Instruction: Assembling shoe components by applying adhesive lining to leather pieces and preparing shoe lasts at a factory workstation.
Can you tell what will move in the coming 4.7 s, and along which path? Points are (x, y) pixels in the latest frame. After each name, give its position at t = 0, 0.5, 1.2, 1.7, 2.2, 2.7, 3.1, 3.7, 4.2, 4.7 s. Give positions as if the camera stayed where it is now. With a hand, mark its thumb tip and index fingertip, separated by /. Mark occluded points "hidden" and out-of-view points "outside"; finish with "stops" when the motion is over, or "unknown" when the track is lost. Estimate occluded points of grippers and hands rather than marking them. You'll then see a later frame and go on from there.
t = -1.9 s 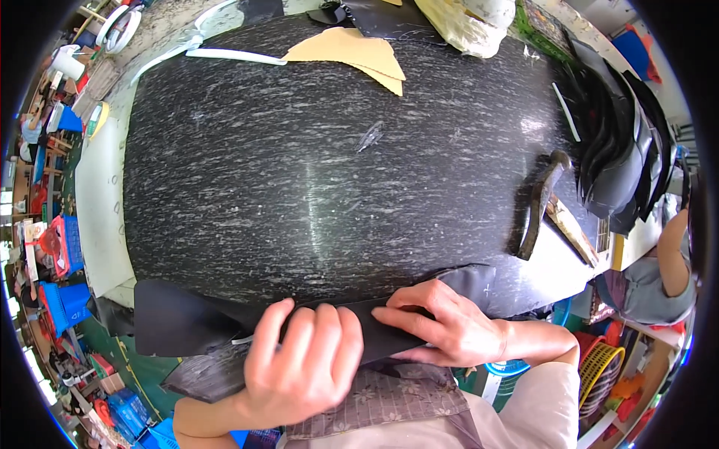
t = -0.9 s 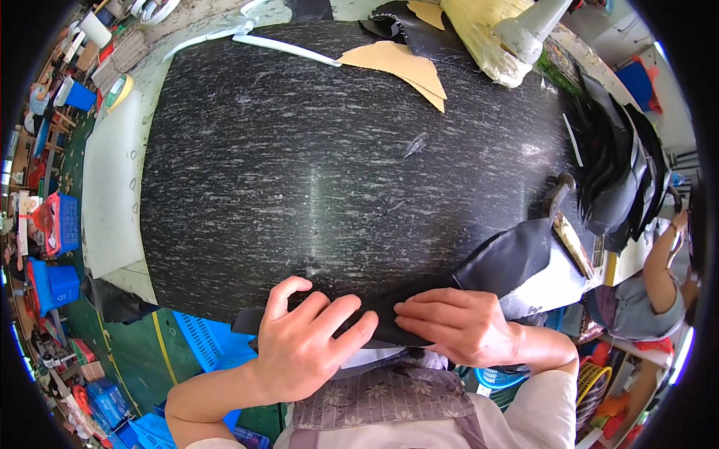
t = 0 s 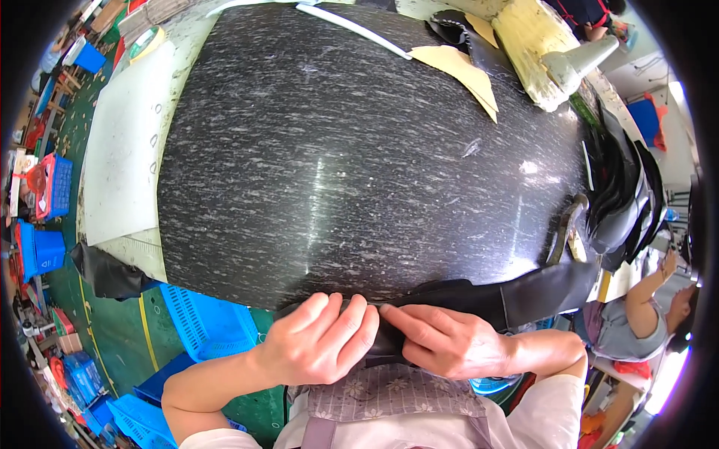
long black leather shoe piece: (433, 301) (450, 308) (444, 305) (418, 304) (440, 278) (605, 149) (610, 173) stops
bunch of white backing strips: (326, 17) (326, 17) (326, 17) (326, 17) (326, 17) (326, 17) (326, 17) outside (193, 92) (217, 362)
left hand: (347, 328)/(360, 307) (340, 327)/(346, 298) (295, 331)/(322, 305) (338, 350)/(360, 320) (389, 344)/(425, 315) (281, 214)/(296, 170) (357, 77)/(370, 65) (328, 23)/(308, 14) (183, 47)/(210, 72) (180, 358)/(198, 336)
right hand: (422, 347)/(418, 334) (412, 348)/(388, 325) (397, 345)/(360, 328) (457, 336)/(454, 316) (463, 335)/(452, 317) (612, 218)/(616, 213) (611, 193)/(624, 179) (546, 160)/(548, 140) (581, 134)/(579, 131) (396, 408)/(376, 404)

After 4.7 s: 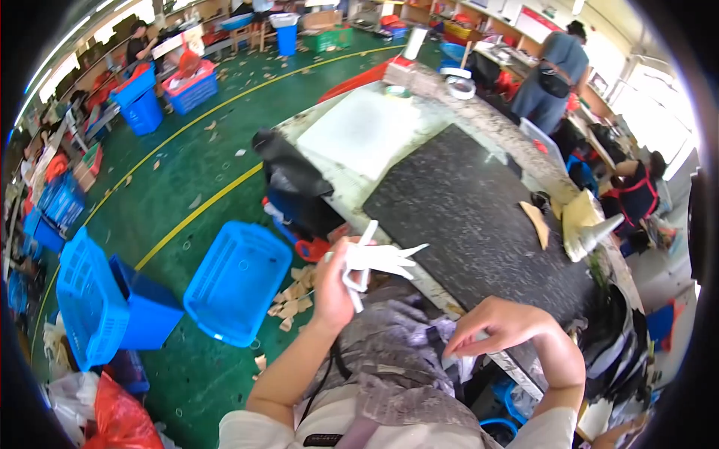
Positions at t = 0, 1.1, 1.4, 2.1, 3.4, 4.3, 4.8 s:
bunch of white backing strips: (373, 260) (418, 272) (497, 243) (424, 242) (481, 189) (497, 213) (473, 229)
left hand: (337, 241)/(367, 242) (346, 292)/(347, 280) (390, 271)/(407, 275) (419, 243)/(423, 233) (465, 178)/(466, 173) (486, 209)/(482, 210) (355, 310)/(355, 310)
right hand: (462, 358)/(446, 355) (425, 255)/(402, 257) (479, 252)/(456, 243) (444, 245)/(415, 262) (491, 189)/(487, 175) (525, 200)/(513, 213) (466, 245)/(469, 243)

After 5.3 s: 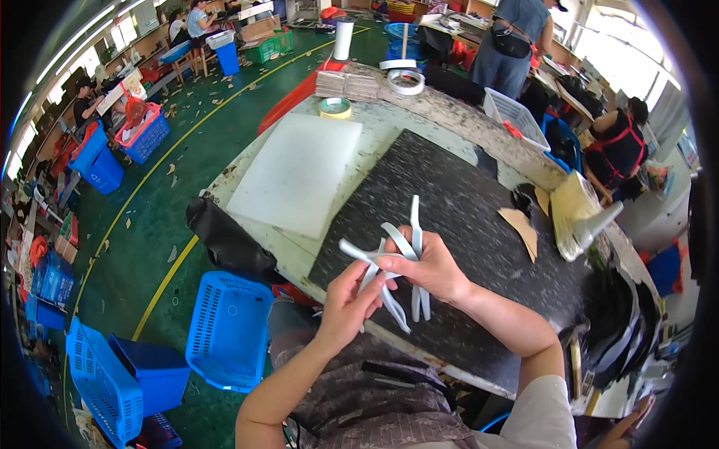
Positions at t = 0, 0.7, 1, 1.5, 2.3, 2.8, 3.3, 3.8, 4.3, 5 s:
bunch of white backing strips: (393, 264) (312, 150) (321, 154) (313, 52) hidden hidden hidden hidden hidden hidden
blue rectangular plastic basket: (103, 382) (103, 382) (103, 382) (103, 382) (103, 382) (103, 382) (103, 382) (107, 388) (173, 362) (255, 330)
left hand: (384, 278)/(389, 262) (277, 160)/(283, 162) (276, 183)/(276, 188) (235, 390)/(230, 385) (271, 407)/(276, 411) (321, 440)/(317, 441) (195, 396)/(200, 396) (125, 405)/(137, 406) (230, 432)/(235, 426) (262, 392)/(256, 398)
right hand: (379, 260)/(385, 255) (336, 153)/(333, 157) (310, 154)/(307, 154) (313, 55)/(316, 54) (318, 83)/(316, 83) (304, 317)/(282, 317) (356, 294)/(347, 295) (338, 305)/(336, 304) (341, 312)/(339, 309) (345, 309)/(338, 306)

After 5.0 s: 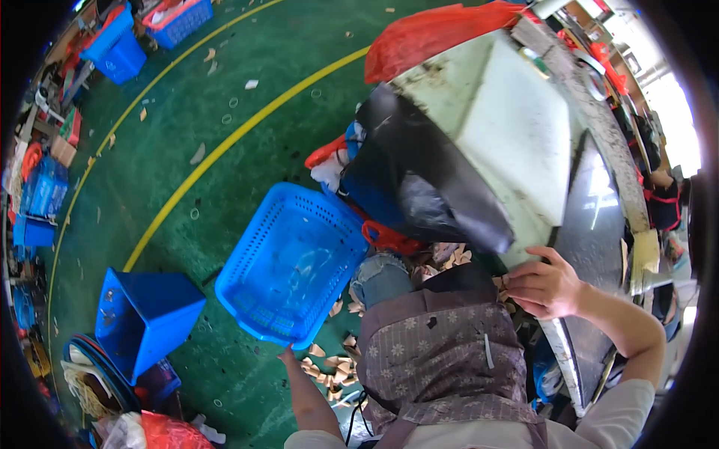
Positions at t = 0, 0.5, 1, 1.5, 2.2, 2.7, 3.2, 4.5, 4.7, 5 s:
blue rectangular plastic basket: (292, 264) (283, 272) (254, 393) hidden hidden hidden hidden hidden hidden hidden
blue rectangular plastic basket: (292, 269) (283, 275) (255, 401) hidden hidden hidden hidden hidden hidden hidden
white cone-shaped cap: (654, 277) (654, 277) (654, 277) (654, 277) (649, 255) (653, 290) (638, 325) (612, 373) (610, 380) (616, 360)
left hand: (289, 339)/(277, 343) (271, 347)/(272, 350) (273, 423)/(274, 427) (312, 266)/(307, 254) (610, 264)/(617, 262) (628, 270)/(645, 264) (623, 349)/(648, 333) (598, 363)/(622, 357) (594, 368)/(612, 357) (601, 360)/(625, 340)
right hand: (518, 298)/(514, 293) (526, 305)/(516, 300) (514, 292)/(508, 286) (460, 342)/(468, 334) (642, 250)/(646, 254) (657, 286)/(652, 276) (635, 297)/(625, 288) (611, 363)/(606, 360) (610, 383)/(603, 384) (618, 369)/(606, 377)

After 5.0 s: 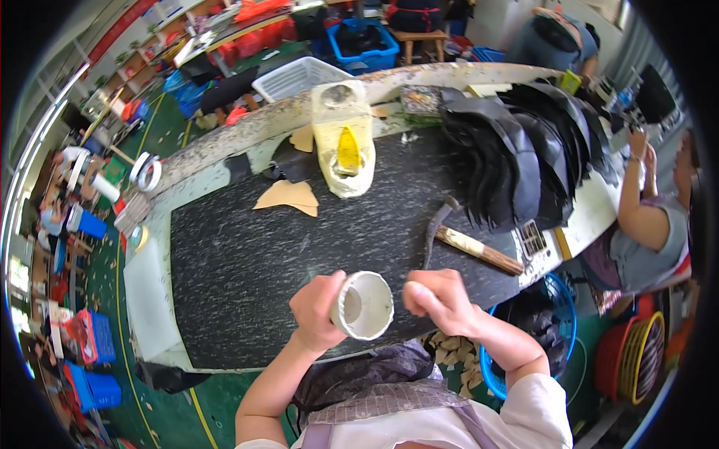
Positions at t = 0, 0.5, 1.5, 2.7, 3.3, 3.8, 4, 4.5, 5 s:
white cone-shaped cap: (361, 304) (330, 309) (284, 314) (284, 309) (316, 293) (324, 339) (335, 323) (277, 287) (204, 150)
left hand: (371, 307)/(343, 272) (343, 301)/(326, 273) (310, 284)/(310, 294) (308, 283)/(299, 290) (340, 318)/(322, 262) (326, 369)/(350, 334) (338, 358)/(352, 319) (267, 332)/(311, 302) (277, 175)/(297, 149)
right hand: (402, 291)/(414, 306) (361, 312)/(375, 321) (334, 305)/(351, 302) (334, 313)/(334, 331) (338, 270)/(351, 261) (360, 329)/(366, 321) (357, 320)/(369, 310) (369, 323)/(380, 315) (403, 195)/(393, 182)

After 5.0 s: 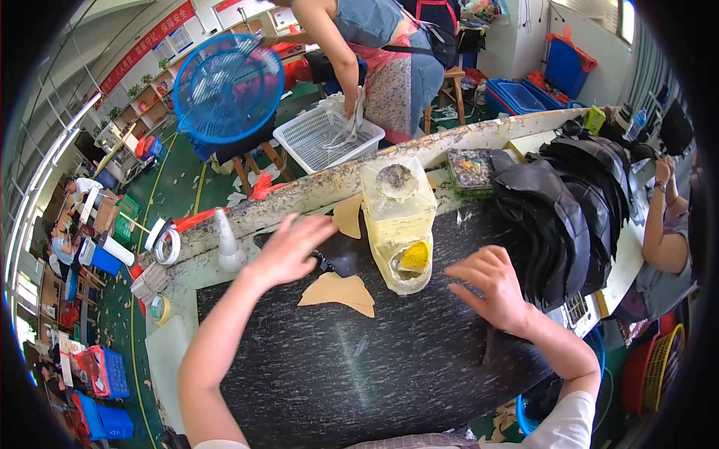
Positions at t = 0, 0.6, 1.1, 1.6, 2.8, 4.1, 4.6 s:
yellowish plastic glue container: (400, 224) (400, 224) (400, 224) (400, 224) (400, 224) (441, 248) (431, 248)
large tan paper pattern: (339, 292) (327, 289) (383, 382) (498, 397) hidden hidden hidden
small tan paper piece: (348, 216) (246, 239) hidden hidden hidden hidden hidden
black leather scrap: (343, 249) (267, 259) (271, 252) (269, 267) (269, 267) (269, 267) (203, 194)
left hand: (312, 257)/(334, 229) (243, 293)/(261, 268) (243, 243)/(244, 240) (451, 438)/(488, 392) (447, 424)/(466, 403) (410, 300)/(376, 244) (184, 195)/(184, 189)
right hand: (460, 289)/(451, 278) (355, 306)/(343, 292) (404, 388)/(398, 376) (481, 413)/(476, 389) (522, 347)/(532, 337) (480, 321)/(505, 277) (451, 276)/(465, 232)

